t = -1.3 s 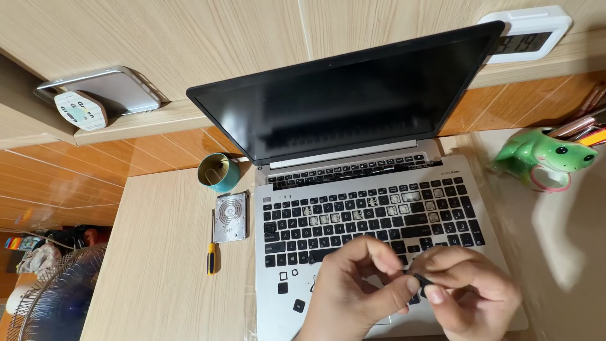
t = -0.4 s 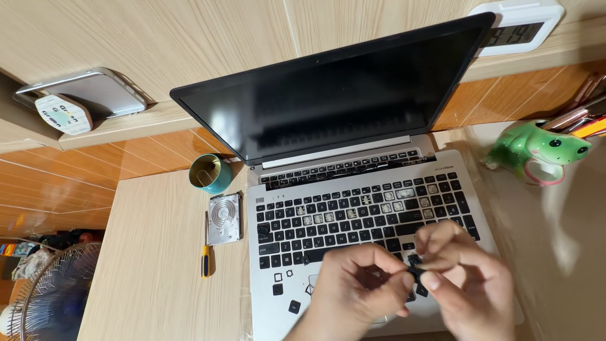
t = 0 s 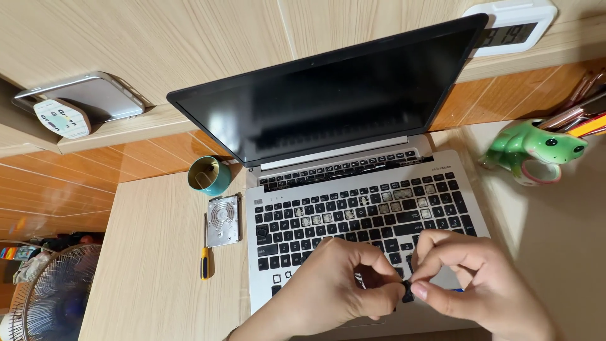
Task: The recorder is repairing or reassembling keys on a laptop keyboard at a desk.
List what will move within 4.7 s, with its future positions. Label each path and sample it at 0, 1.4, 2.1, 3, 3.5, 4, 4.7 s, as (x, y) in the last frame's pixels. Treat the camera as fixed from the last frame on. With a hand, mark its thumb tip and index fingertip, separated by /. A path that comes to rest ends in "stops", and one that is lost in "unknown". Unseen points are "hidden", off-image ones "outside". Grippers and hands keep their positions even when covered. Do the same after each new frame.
black keycap: (407, 285) (408, 282) (408, 276) (398, 278) (401, 280) (409, 283) (410, 281)
left hand: (398, 297)/(396, 297) (397, 283)/(396, 283) (402, 285)/(398, 286) (389, 280)/(386, 275) (395, 283)/(388, 277) (403, 287)/(393, 287) (386, 277)/(398, 286)
right hand: (418, 296)/(423, 288) (416, 286)/(428, 291) (419, 278)/(424, 290) (406, 283)/(407, 283) (408, 285)/(408, 287) (417, 288)/(426, 284) (422, 289)/(434, 287)

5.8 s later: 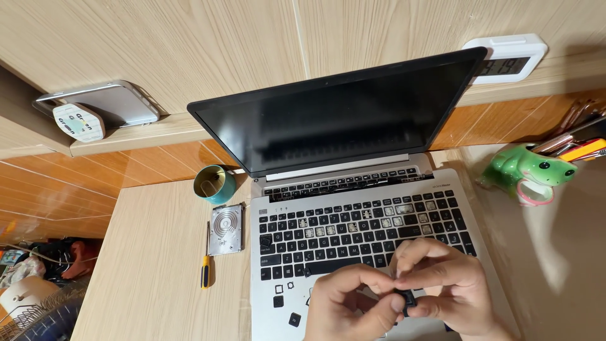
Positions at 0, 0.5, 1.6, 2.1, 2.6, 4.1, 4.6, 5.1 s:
black keycap: (407, 299) (409, 300) (430, 315) (426, 320) (425, 321) (432, 317) (469, 286) (504, 311)
small square key hinge clip: hidden hidden hidden hidden hidden (376, 314) (328, 323) outside
left hand: (400, 301)/(396, 289) (411, 306)/(401, 287) unknown
right hand: (416, 318)/(401, 285) (409, 319)/(406, 282) (441, 332)/(437, 302) (444, 338)/(435, 310) (440, 338)/(435, 311) (450, 338)/(430, 302) (489, 297)/(468, 280) (525, 320)/(499, 306)

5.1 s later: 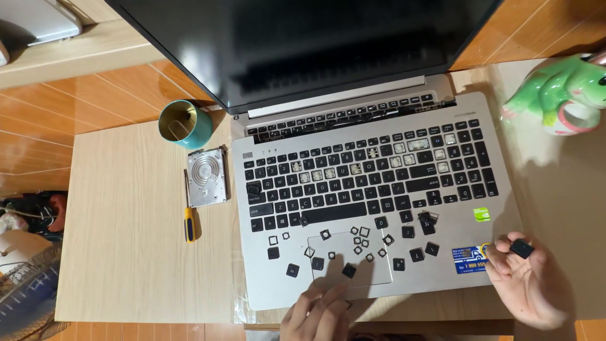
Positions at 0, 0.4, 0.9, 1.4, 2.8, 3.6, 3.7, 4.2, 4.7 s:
black keycap: (521, 248) (502, 230) (465, 173) (436, 187) (440, 181) stops
black keycap: (348, 270) (348, 270) (347, 261) (360, 289) (347, 242) stops
black keycap: (273, 253) (273, 253) (273, 253) (273, 253) (287, 257) (296, 252) stops
left hand: (341, 308)/(338, 304) (338, 298)/(330, 285) (336, 274)/(342, 255) (350, 302)/(350, 295) (268, 284)/(274, 261) (285, 272)/(287, 270) (284, 276)/(289, 274) (287, 319)/(282, 317) (330, 337)/(331, 320)
right hand: (544, 256)/(516, 244) (522, 237)/(499, 228) (490, 180)/(465, 171) (456, 193)/(435, 178) (459, 182)/(441, 179) (457, 181)/(440, 179) stops

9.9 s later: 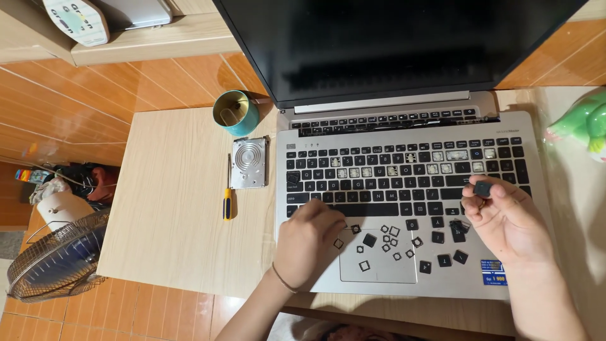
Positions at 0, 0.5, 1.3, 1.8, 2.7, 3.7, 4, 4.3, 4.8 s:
black keycap: (483, 189) (501, 185) (502, 183) (501, 184) (500, 183) (495, 204) (498, 236) (504, 208) (495, 177)
black keycap: (444, 260) (444, 260) (444, 260) (444, 260) (424, 235) (389, 217) (379, 211) hidden hidden
left hand: (342, 226)/(340, 220) (369, 234)/(378, 223) (438, 232)/(440, 224) (431, 246)/(434, 246) (411, 236)/(410, 237) (376, 209)/(370, 209) (392, 214)/(383, 209) (365, 190)/(359, 185) (322, 173)/(320, 172)
right hand: (500, 191)/(480, 183) (521, 189)/(498, 181) (522, 188)/(500, 176) (522, 189)/(499, 181) (520, 186)/(497, 175) (517, 211)/(489, 197) (520, 246)/(494, 226) (515, 220)/(506, 196) (500, 174)/(511, 166)

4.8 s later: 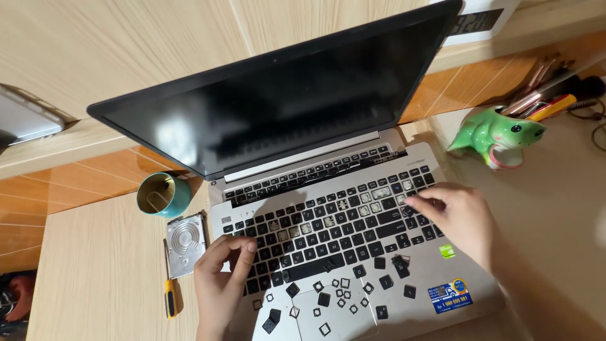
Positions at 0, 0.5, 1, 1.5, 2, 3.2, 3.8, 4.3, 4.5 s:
right hand: (410, 204)/(417, 194) (410, 218)/(407, 203) (416, 220)/(409, 204) (407, 237)/(409, 206) (412, 233)/(410, 213) (413, 219)/(409, 204) (417, 243)/(409, 206) (410, 245)/(411, 211) (414, 234)/(410, 204)

